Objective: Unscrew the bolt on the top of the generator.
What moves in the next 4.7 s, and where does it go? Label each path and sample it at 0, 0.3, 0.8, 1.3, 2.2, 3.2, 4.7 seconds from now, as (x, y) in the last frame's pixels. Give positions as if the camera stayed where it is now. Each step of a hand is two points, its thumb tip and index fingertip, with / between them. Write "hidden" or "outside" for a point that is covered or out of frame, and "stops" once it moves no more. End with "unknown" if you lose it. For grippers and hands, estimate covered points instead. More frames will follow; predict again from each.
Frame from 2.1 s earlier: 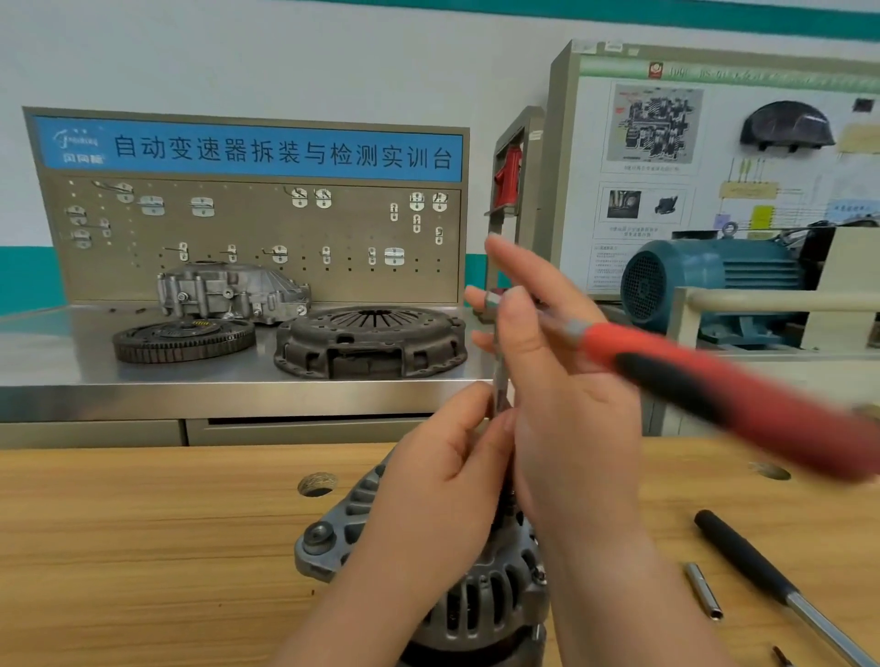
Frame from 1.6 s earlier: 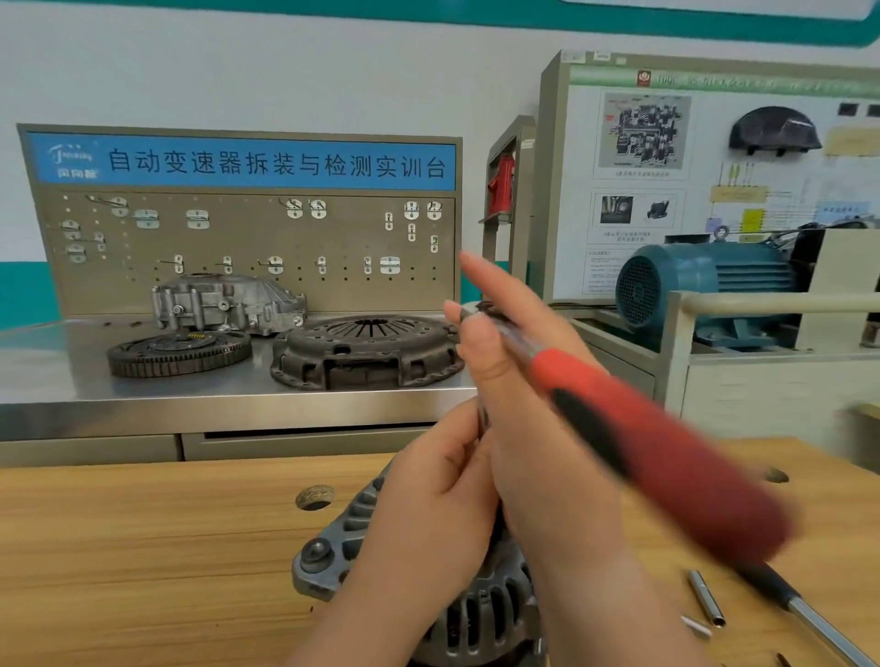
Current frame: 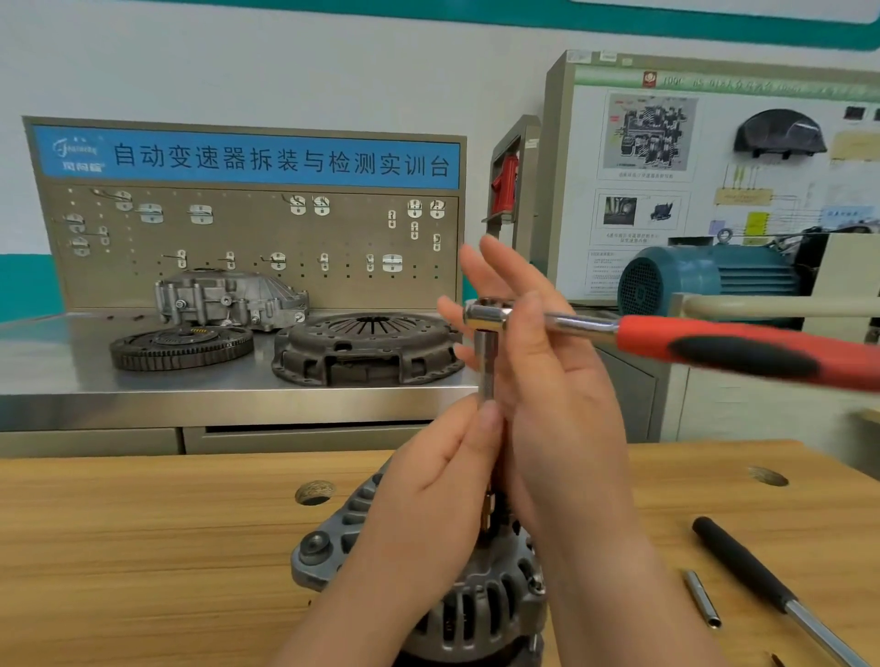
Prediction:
red-handled ratchet wrench with extension and socket: (630, 334) (565, 367) (560, 369) (565, 355) (586, 353) (544, 357) (560, 357)
right hand: (492, 289)/(462, 249) (450, 313)/(447, 251) (472, 314)/(473, 234) (469, 324)/(477, 256) (472, 318)/(466, 249) (465, 310)/(456, 244) (474, 318)/(467, 249)

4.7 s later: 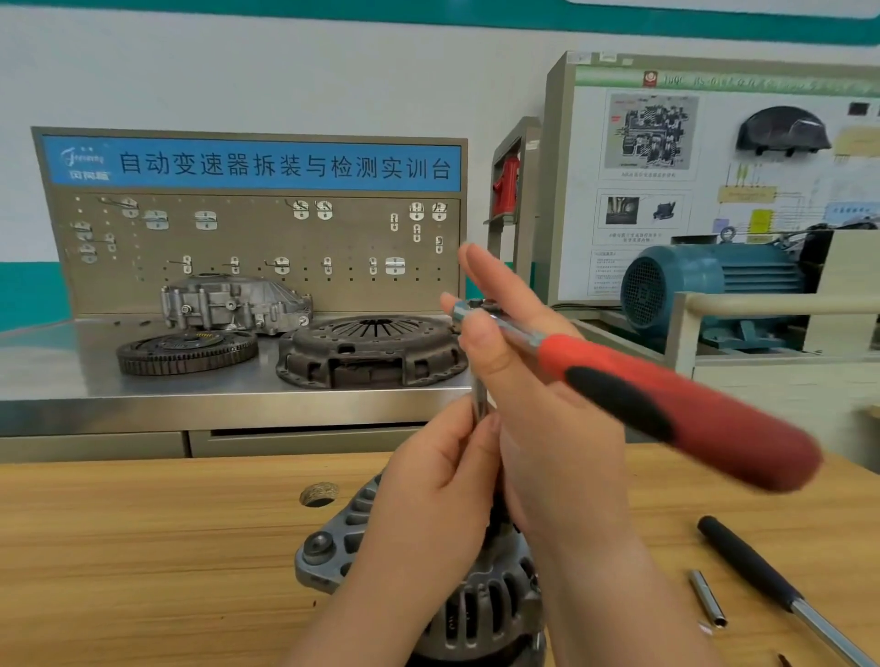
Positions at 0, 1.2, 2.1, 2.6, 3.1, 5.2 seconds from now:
red-handled ratchet wrench with extension and socket: (557, 355) (612, 311) (614, 329) (608, 335) (616, 335) (620, 318)
right hand: (470, 317)/(463, 249) (543, 287)/(472, 282) (479, 307)/(444, 311) (473, 307)/(436, 298) (498, 294)/(472, 246) (485, 338)/(436, 316)

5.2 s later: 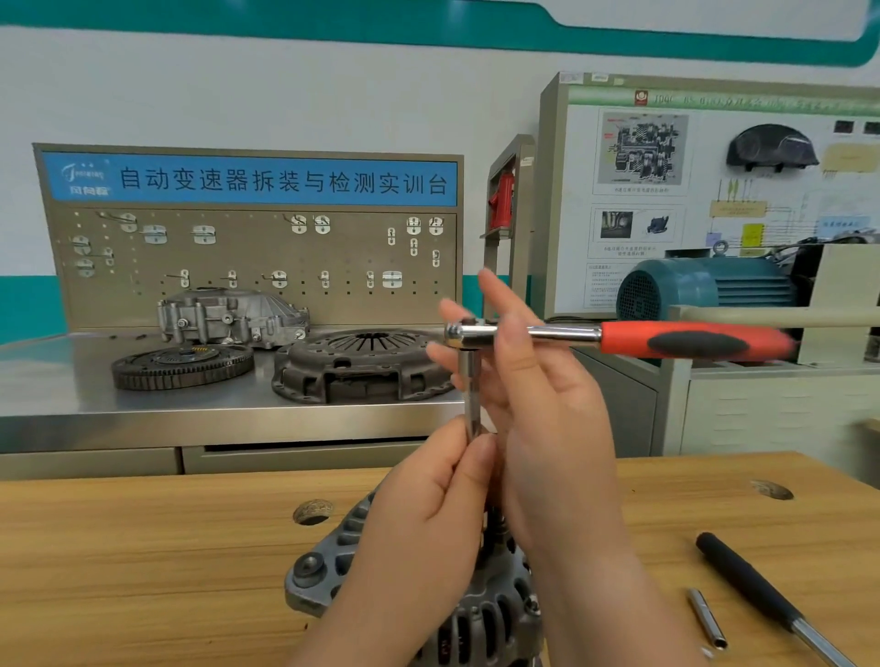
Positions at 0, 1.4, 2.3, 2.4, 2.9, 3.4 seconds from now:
red-handled ratchet wrench with extension and socket: (609, 337) (583, 327) (595, 330) (598, 330) stops
right hand: (474, 358)/(427, 335) (514, 322)/(458, 301) (524, 306)/(465, 296) (507, 306)/(453, 295) (498, 326)/(470, 275) (478, 318)/(450, 280)

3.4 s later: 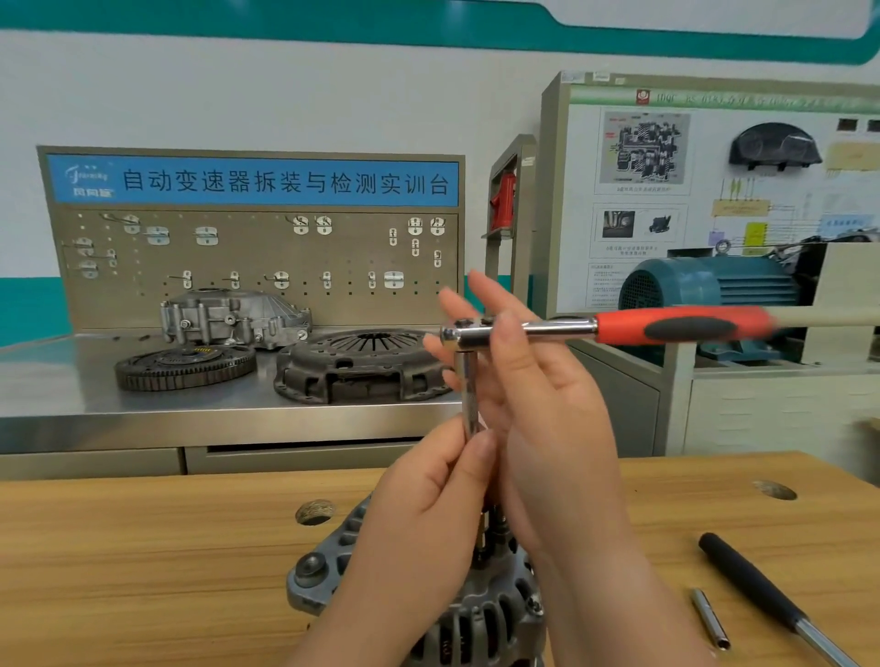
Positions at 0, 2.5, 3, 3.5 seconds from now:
red-handled ratchet wrench with extension and socket: (605, 327) (607, 343) (612, 346) (613, 352)
right hand: (478, 318)/(450, 280) (475, 344)/(434, 299) (483, 320)/(466, 274) (476, 324)/(462, 276)

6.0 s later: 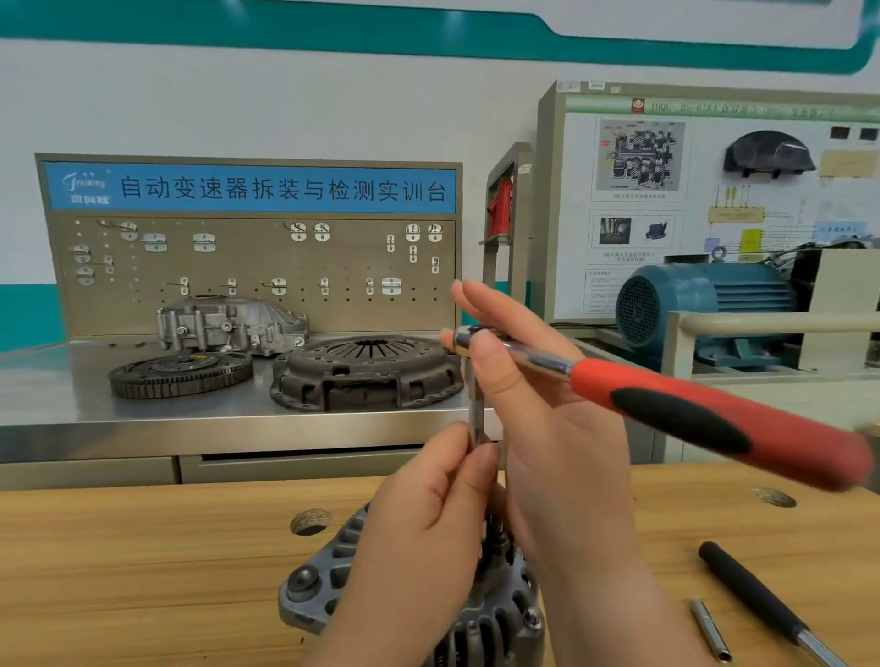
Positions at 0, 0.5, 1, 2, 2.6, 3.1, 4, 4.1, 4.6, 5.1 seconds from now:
red-handled ratchet wrench with extension and socket: (587, 378) (578, 388) (557, 384) (565, 381) (617, 360) (602, 369) (570, 378) (574, 369) (589, 363) (593, 362)

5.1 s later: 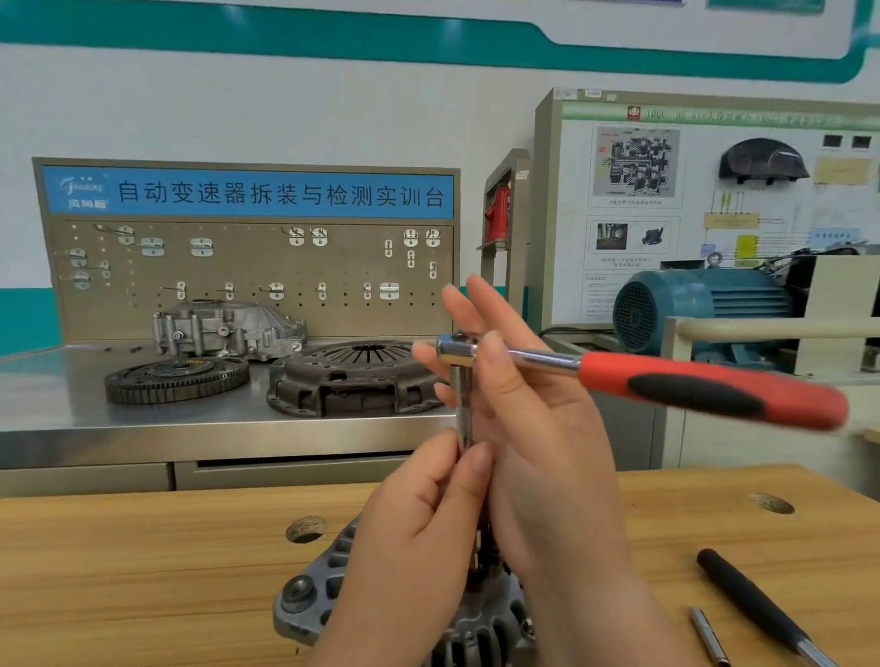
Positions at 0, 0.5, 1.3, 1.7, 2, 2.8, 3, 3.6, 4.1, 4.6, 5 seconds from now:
red-handled ratchet wrench with extension and socket: (591, 370) (585, 341) (578, 341) (602, 351) (604, 350) (584, 342) (600, 358) (579, 344) (603, 351) (582, 343) (577, 341)
left hand: (493, 451)/(497, 465) (492, 465)/(525, 439) (503, 464)/(534, 417) (502, 466)/(525, 453) (504, 457)/(519, 459) (497, 456)/(511, 464) (500, 452)/(520, 457) (513, 466)/(538, 434) (496, 457)/(504, 462) (497, 461)/(534, 434) (507, 462)/(539, 437)
right hand: (455, 349)/(454, 288) (505, 323)/(446, 301) (529, 329)/(458, 321) (503, 320)/(459, 297) (485, 324)/(456, 302) (517, 326)/(457, 305) (483, 341)/(449, 296) (533, 333)/(447, 318) (515, 313)/(458, 298) (529, 327)/(456, 311) (517, 322)/(452, 311)

